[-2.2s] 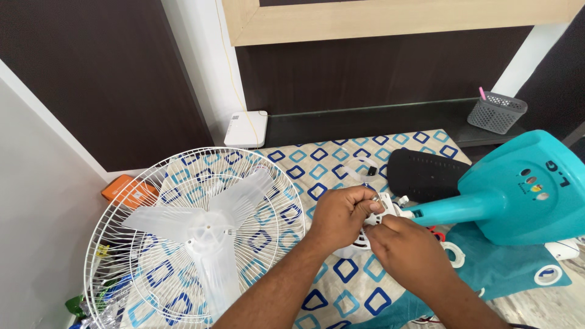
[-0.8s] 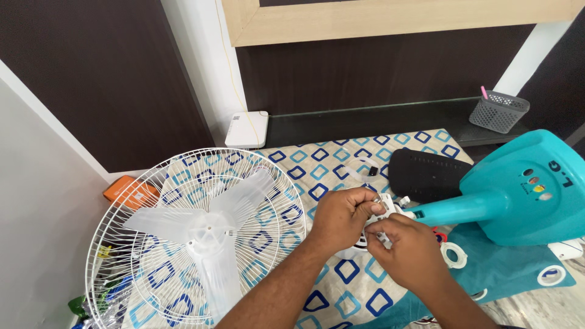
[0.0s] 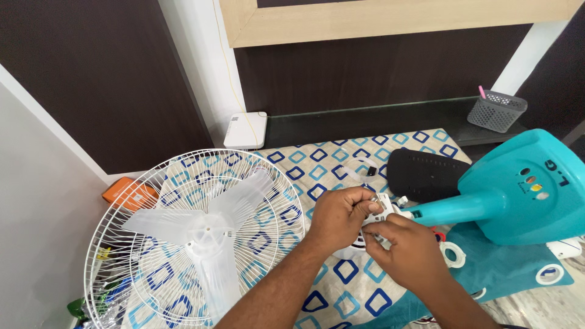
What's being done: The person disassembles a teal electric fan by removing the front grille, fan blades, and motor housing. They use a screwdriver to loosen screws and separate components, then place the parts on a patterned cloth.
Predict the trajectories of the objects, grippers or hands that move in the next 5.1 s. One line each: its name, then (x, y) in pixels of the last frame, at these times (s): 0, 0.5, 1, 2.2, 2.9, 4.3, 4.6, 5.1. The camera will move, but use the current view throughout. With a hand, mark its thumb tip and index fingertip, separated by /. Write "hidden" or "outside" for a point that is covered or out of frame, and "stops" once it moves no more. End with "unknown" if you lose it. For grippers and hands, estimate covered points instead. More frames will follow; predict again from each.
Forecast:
left hand: (377, 203)/(379, 206) (377, 202)/(379, 206) (373, 199)/(376, 205) (373, 198)/(375, 203) (373, 200)/(376, 205) (370, 192)/(374, 197) stops
right hand: (367, 240)/(367, 231) (366, 238)/(368, 232) (363, 238)/(368, 229) (361, 236)/(373, 230) (360, 233)/(370, 231) (375, 272)/(364, 258) (359, 274)/(358, 263) (306, 286)/(299, 264)

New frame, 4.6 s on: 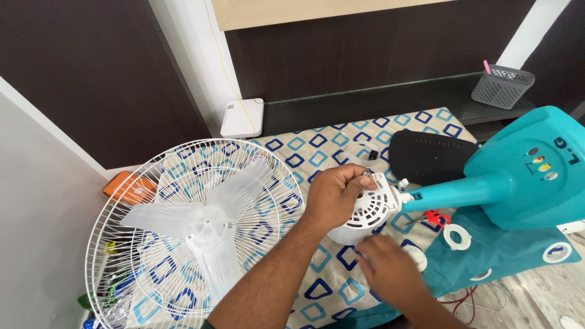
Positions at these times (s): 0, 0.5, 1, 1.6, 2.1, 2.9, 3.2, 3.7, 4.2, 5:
yellow-handled screwdriver: hidden hidden hidden (366, 269) (394, 188) (370, 183) (372, 184) (372, 184) (370, 185) (368, 187)
right hand: (360, 261)/(359, 250) (307, 275)/(300, 254) (320, 272)/(309, 254) (378, 269)/(372, 254) (415, 180)/(417, 173) (369, 183)/(381, 159) (360, 184)/(370, 159) (367, 178)/(376, 157) (361, 180)/(377, 160) (363, 180)/(375, 166)

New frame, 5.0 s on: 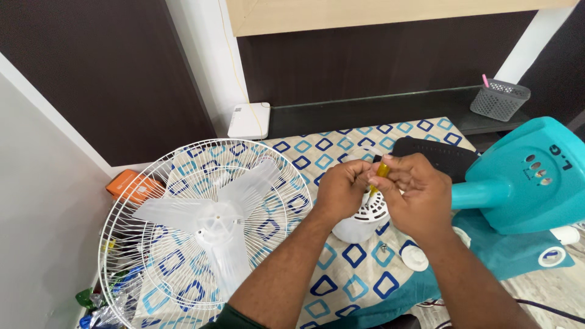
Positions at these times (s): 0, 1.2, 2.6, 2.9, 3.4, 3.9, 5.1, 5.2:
right hand: (372, 176)/(384, 164) (371, 175)/(389, 161) (373, 179)/(377, 166) (368, 171)/(390, 159) (371, 176)/(382, 158) (371, 173)/(383, 167) (371, 171)/(397, 159) (370, 172)/(399, 154)

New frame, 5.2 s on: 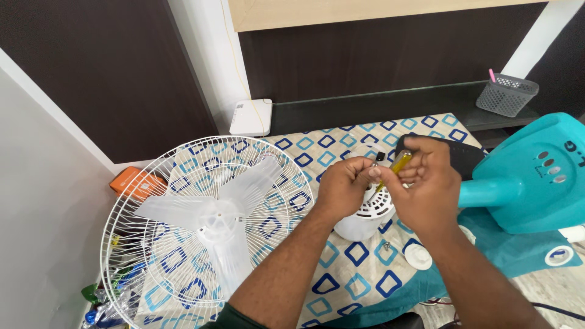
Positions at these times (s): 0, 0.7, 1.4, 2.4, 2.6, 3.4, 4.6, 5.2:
yellow-handled screwdriver: (388, 176) (383, 176) (380, 181) (407, 252) (393, 264) (407, 272) (390, 197) (392, 194)
left hand: (380, 169)/(379, 175) (375, 170)/(378, 175) (372, 170)/(376, 173) (378, 176)/(382, 181) (379, 183)/(383, 187) (376, 191)/(375, 194) (372, 204)/(363, 170) (369, 200)/(367, 192)
right hand: (375, 169)/(405, 150) (374, 172)/(393, 154) (374, 175)/(387, 152) (415, 213)/(411, 215) (404, 212)/(377, 225) (424, 223)/(391, 236) (367, 196)/(373, 194) (369, 192)/(365, 185)

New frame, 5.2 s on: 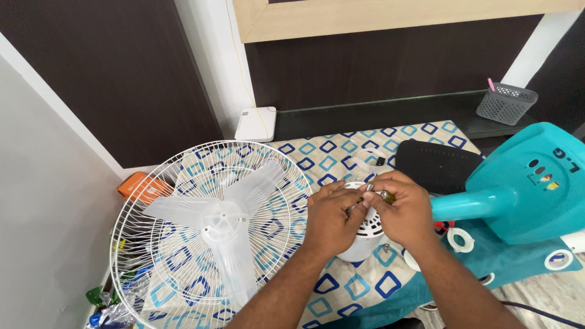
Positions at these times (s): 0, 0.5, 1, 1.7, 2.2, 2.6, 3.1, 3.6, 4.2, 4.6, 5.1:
teal fan body with white motor housing: (483, 203) (484, 201) (479, 196) (472, 186) (469, 177) (466, 174) (467, 174) (470, 177) (473, 182) (471, 180) (474, 185)
yellow-handled screwdriver: (388, 197) (397, 201) (417, 218) (443, 238) stops
small metal screw: hidden hidden hidden hidden hidden hidden hidden (395, 195) (393, 190) (377, 195) (370, 197)
left hand: (366, 204)/(365, 196) (371, 203)/(370, 196) (369, 202)/(370, 199) (364, 202)/(366, 200) (365, 202)/(367, 202) (364, 202)/(367, 204) (365, 201)/(369, 207) (363, 198)/(368, 204) (367, 201)/(371, 205) (366, 198)/(369, 200) (366, 195)/(369, 197)
right hand: (367, 196)/(363, 189) (369, 201)/(370, 192) (422, 234)/(422, 237) (387, 253)/(386, 240) (388, 251)/(391, 241) (413, 233)/(415, 227) (412, 202)/(415, 198) (399, 194)/(402, 191) (396, 194)/(399, 190) (381, 198)/(383, 193) (378, 200)/(374, 199)

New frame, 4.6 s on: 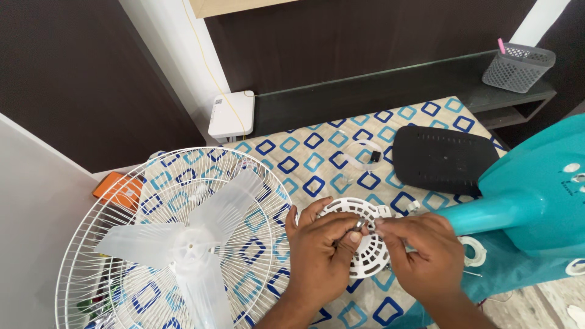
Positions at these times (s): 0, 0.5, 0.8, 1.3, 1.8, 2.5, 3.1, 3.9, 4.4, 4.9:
teal fan body with white motor housing: (499, 212) (503, 218) (507, 222) (512, 229) (512, 232) (508, 229) (510, 231) (514, 229) (515, 232) (516, 234)
left hand: (360, 231)/(364, 231) (360, 227)/(364, 227) (360, 228)/(365, 227) (360, 229)/(365, 225) (360, 229)/(366, 226) (359, 227)/(365, 226) (359, 228)/(362, 221) (368, 223)/(369, 219) (364, 224)/(366, 223) (361, 219)/(359, 217)
right hand: (380, 227)/(382, 222) (376, 229)/(371, 227) (376, 232)/(381, 223) (375, 237)/(394, 227) (380, 238)/(395, 228) (383, 240)/(382, 228) (381, 262)/(376, 241) (374, 265)/(391, 225) (373, 271)/(371, 226) (442, 242)/(447, 235)

